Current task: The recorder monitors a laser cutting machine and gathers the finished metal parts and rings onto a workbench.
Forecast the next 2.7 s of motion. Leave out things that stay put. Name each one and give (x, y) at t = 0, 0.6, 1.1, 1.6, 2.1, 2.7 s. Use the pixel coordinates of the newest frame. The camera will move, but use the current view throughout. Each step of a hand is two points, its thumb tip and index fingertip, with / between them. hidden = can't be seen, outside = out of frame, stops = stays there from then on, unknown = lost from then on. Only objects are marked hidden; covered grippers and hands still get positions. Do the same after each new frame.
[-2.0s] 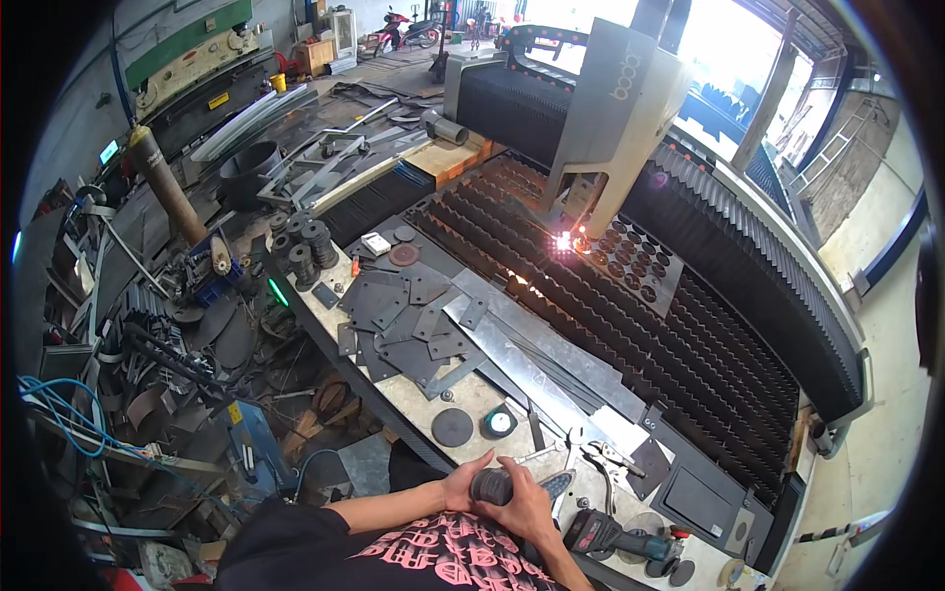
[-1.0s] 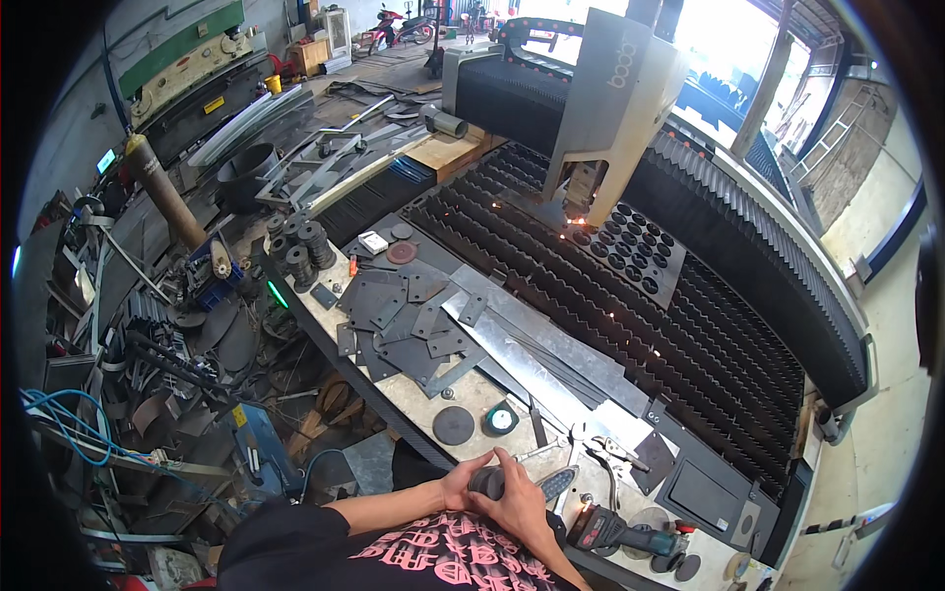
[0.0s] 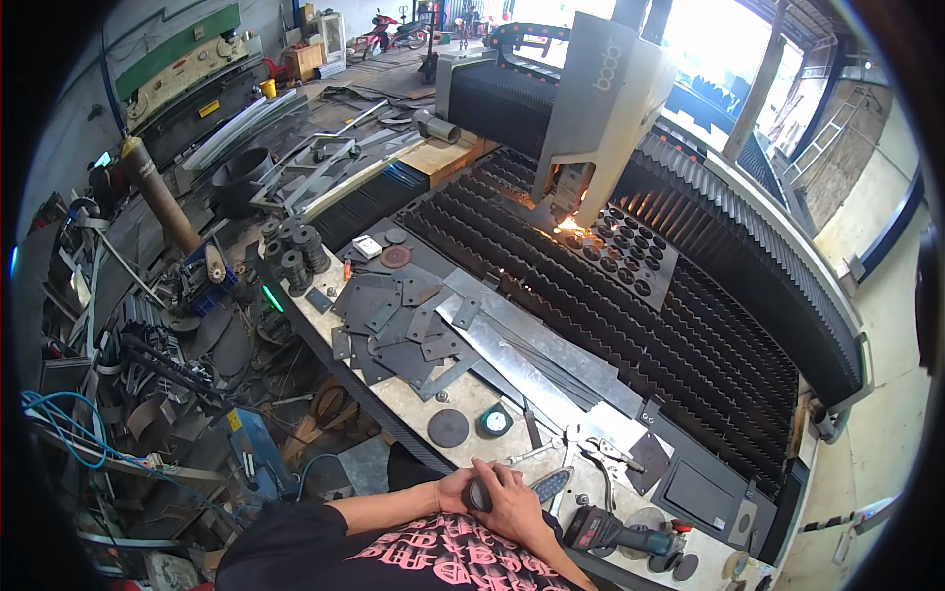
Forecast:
left hand: (489, 460)/(516, 476) (482, 450)/(510, 474) (478, 448)/(507, 472) (477, 446)/(513, 470) (472, 446)/(508, 467) (481, 463)/(503, 476)
right hand: (472, 512)/(477, 460) (474, 507)/(488, 454) (470, 507)/(484, 449) (473, 509)/(492, 444) (463, 505)/(486, 440) (466, 513)/(476, 453)

